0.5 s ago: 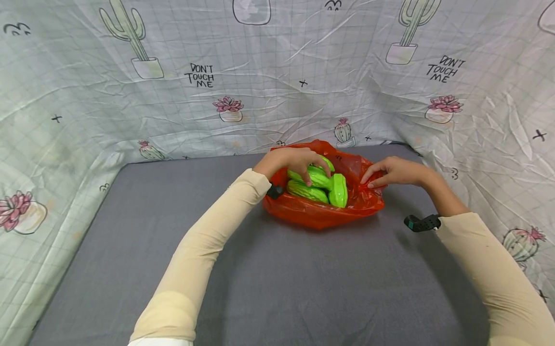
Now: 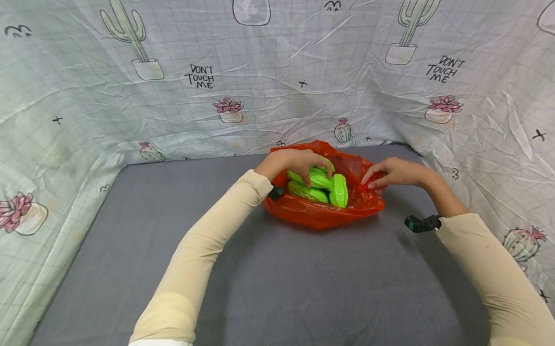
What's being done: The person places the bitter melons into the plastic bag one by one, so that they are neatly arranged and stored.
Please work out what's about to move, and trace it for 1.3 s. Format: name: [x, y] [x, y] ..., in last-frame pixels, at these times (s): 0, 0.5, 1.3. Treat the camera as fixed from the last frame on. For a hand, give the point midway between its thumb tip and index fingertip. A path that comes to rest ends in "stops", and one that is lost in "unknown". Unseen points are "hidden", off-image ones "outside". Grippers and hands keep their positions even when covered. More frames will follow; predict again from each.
right hand: [365, 186] [366, 187] [358, 177]

